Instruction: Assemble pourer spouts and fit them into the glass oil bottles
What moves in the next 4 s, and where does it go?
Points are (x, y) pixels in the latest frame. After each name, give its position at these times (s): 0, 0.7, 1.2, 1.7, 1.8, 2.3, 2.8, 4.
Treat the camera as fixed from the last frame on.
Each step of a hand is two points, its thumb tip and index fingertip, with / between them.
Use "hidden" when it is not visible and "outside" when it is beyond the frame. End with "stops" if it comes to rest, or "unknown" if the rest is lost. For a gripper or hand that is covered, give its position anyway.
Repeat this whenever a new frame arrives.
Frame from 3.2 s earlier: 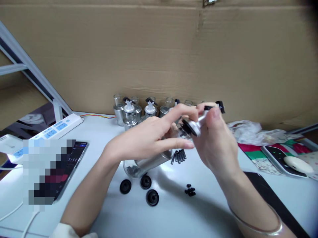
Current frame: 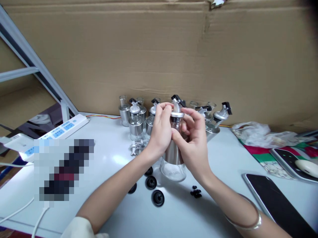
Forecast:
glass oil bottle with steel sleeve: (173, 151) (189, 146) (189, 151) (187, 155) (185, 153) (118, 134) (119, 125) (121, 124)
assembled pourer spout with black lever: (177, 109) (192, 92) (191, 98) (191, 102) (192, 100) (113, 91) (113, 108) (120, 107)
left hand: (170, 103)/(171, 106) (190, 115)/(178, 96) (193, 115)/(187, 102) (194, 114)/(187, 106) (196, 114)/(188, 105) (135, 112)/(123, 98) (127, 117)/(115, 109) (140, 91)/(132, 85)
right hand: (170, 129)/(183, 111) (190, 120)/(194, 96) (189, 127)/(190, 102) (186, 123)/(186, 109) (187, 122)/(187, 108) (193, 115)/(194, 102) (189, 120)/(187, 109) (169, 152)/(162, 153)

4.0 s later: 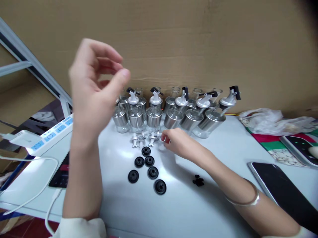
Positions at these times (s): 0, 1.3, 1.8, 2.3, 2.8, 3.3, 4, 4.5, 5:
small black spout tip cap: hidden hidden (181, 166) (175, 165) (181, 151) stops
left hand: (134, 76)/(124, 68) (170, 167)/(168, 158) (170, 166)/(167, 158) (169, 166)/(168, 158) (169, 167)/(168, 158) (167, 166)/(171, 159) (167, 167)/(173, 160) (164, 165)/(174, 157) (162, 163)/(174, 156)
right hand: (170, 143)/(164, 144) (195, 166)/(197, 171) (181, 164)/(181, 170) (178, 167)/(175, 166) (184, 154)/(176, 151) (184, 152)/(177, 148) (184, 154)/(179, 152) (188, 152)/(178, 147) (185, 153)/(181, 145)

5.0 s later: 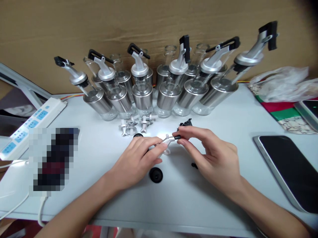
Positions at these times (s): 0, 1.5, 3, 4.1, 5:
silver spout body: (166, 145) (170, 150) (169, 147) (177, 162) (174, 158)
small black spout tip cap: (177, 138) (180, 144) (183, 141) (176, 146) hidden
black ribbed rubber stopper: hidden hidden (144, 150) (150, 156) (155, 158)
left hand: (155, 154)/(168, 145) (162, 161)/(168, 151) (155, 166)/(159, 138) (142, 152)/(155, 151) (148, 157)/(160, 157)
right hand: (182, 140)/(177, 131) (181, 144)/(169, 142) (183, 138)/(173, 139) (175, 139)/(168, 153) (174, 141)/(170, 153)

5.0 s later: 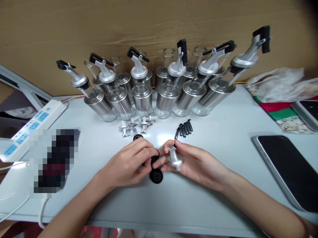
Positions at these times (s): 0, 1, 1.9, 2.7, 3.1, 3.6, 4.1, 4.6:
silver spout body: (174, 158) (180, 148) (171, 142) (168, 156) (167, 159) (166, 160) (165, 159) (161, 147)
small black spout tip cap: hidden (184, 139) (186, 137) (177, 149) (176, 151) (174, 152) (174, 151) hidden
black ribbed rubber stopper: (155, 159) (157, 146) (160, 154) (161, 168) (161, 172) (159, 169) (158, 168) (160, 154)
left hand: (148, 157)/(160, 158) (148, 148)/(148, 150) (150, 156)/(150, 163) (155, 170)/(171, 156) (155, 174)/(169, 161) (154, 170)/(166, 162) (153, 170)/(165, 160) (155, 158)/(160, 146)
right hand: (174, 142)/(169, 153) (185, 133)/(180, 142) (184, 132)/(175, 136) (176, 142)/(167, 149) (175, 146)/(166, 151) (175, 147)/(166, 150) (174, 147)/(165, 151) (168, 160)/(164, 148)

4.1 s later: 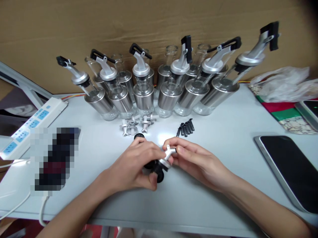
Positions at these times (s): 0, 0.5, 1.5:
silver spout body: (166, 159) (163, 146) (162, 147)
black ribbed rubber stopper: (160, 168) (162, 154) (171, 147)
left hand: (154, 170)/(166, 160) (156, 158)/(162, 145) (158, 150)/(155, 148)
right hand: (177, 146)/(166, 150) (169, 160)/(166, 147) (172, 153)/(171, 145)

